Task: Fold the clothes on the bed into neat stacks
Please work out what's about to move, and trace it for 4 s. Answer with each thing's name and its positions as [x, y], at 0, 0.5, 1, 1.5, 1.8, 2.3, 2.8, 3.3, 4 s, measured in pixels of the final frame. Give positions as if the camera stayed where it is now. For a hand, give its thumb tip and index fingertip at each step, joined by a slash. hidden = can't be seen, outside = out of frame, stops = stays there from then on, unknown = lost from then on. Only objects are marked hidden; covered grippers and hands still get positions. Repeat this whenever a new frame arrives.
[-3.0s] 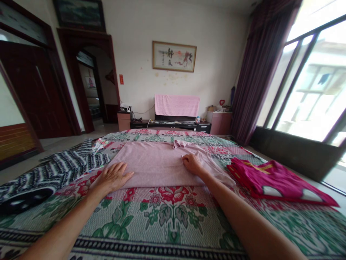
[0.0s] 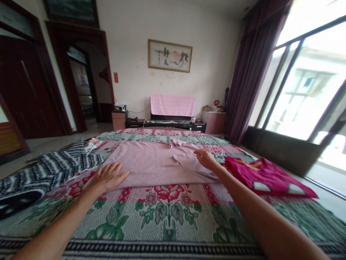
right hand: [201, 156]/[195, 153] [211, 165]/[208, 167] [207, 167]/[208, 169] [206, 164]/[207, 167] [206, 162]/[206, 165] [207, 163]/[206, 163] [199, 166]/[195, 165] [198, 166]/[194, 162] [198, 166]/[194, 163]

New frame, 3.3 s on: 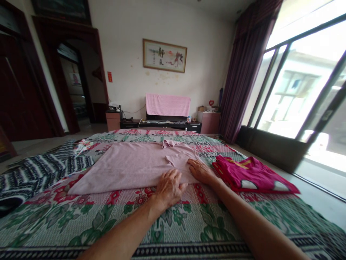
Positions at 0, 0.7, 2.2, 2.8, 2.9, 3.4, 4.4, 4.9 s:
light pink T-shirt: [150, 164] [150, 164] [150, 160] [150, 160] [150, 160] [151, 161] [147, 172] [148, 178]
left hand: [184, 184]/[182, 177] [173, 178]/[169, 172] [99, 179]/[105, 177] [94, 183]/[106, 177] [95, 181]/[105, 177] [88, 179]/[99, 178] [74, 194]/[75, 197] [91, 194]/[76, 203]
right hand: [190, 166]/[186, 162] [190, 166]/[186, 162] [197, 175]/[192, 177] [201, 177]/[192, 173] [202, 174]/[192, 173] [204, 171]/[197, 174] [212, 187]/[214, 190] [209, 195]/[204, 196]

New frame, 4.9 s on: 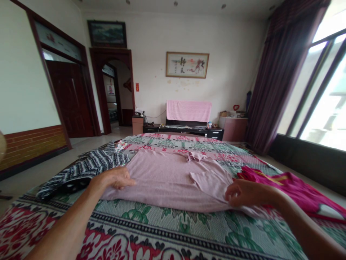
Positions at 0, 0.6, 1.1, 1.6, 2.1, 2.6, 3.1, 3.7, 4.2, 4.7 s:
left hand: [132, 183]/[123, 188] [136, 174]/[136, 174] [149, 171]/[149, 172] [149, 171]/[150, 172] [149, 171]/[150, 172] [149, 171]/[150, 172] [134, 160]/[135, 158] [132, 159]/[134, 158] [134, 161]/[135, 158] [139, 159]/[142, 156]
right hand: [234, 203]/[229, 203] [217, 195]/[217, 196] [201, 166]/[198, 162] [192, 154]/[189, 155] [209, 165]/[204, 164] [190, 161]/[183, 159] [166, 158]/[164, 155] [155, 157]/[156, 157] [153, 165]/[147, 165] [173, 170]/[169, 169]

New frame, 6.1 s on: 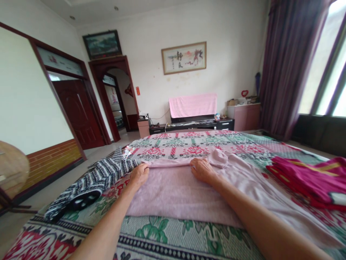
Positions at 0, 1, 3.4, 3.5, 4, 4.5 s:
right hand: [194, 168]/[192, 169] [149, 176]/[148, 174] [163, 170]/[159, 174] [165, 171]/[161, 173] [226, 158]/[225, 154] [222, 153]/[222, 147]

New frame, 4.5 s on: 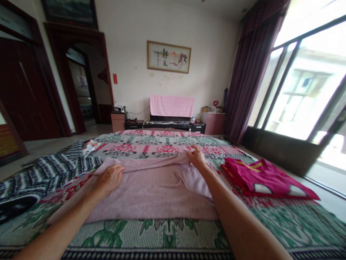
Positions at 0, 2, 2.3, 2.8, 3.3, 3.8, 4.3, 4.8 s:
left hand: [122, 174]/[127, 171] [188, 168]/[190, 169] [175, 160]/[177, 160] [179, 159]/[182, 161] [189, 166]/[186, 177] [171, 170]/[174, 170] [170, 171]/[173, 171] [180, 168]/[182, 166]

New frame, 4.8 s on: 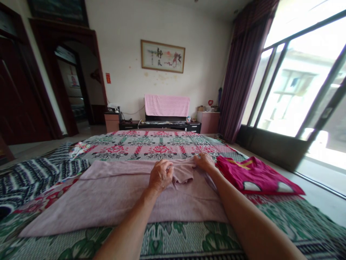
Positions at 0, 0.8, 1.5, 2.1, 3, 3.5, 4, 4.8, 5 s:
left hand: [171, 168]/[173, 166] [181, 180]/[184, 180] [183, 181]/[185, 181] [174, 166]/[175, 171] [151, 170]/[151, 169] [151, 170]/[150, 170] [152, 170]/[150, 170] [182, 178]/[183, 179] [177, 172]/[180, 172]
right hand: [196, 157]/[197, 159] [195, 160]/[192, 159] [200, 155]/[199, 154] [197, 162]/[194, 163] [168, 159]/[166, 161] [170, 159]/[168, 160] [180, 160]/[177, 158] [199, 160]/[198, 161] [199, 159]/[198, 160]

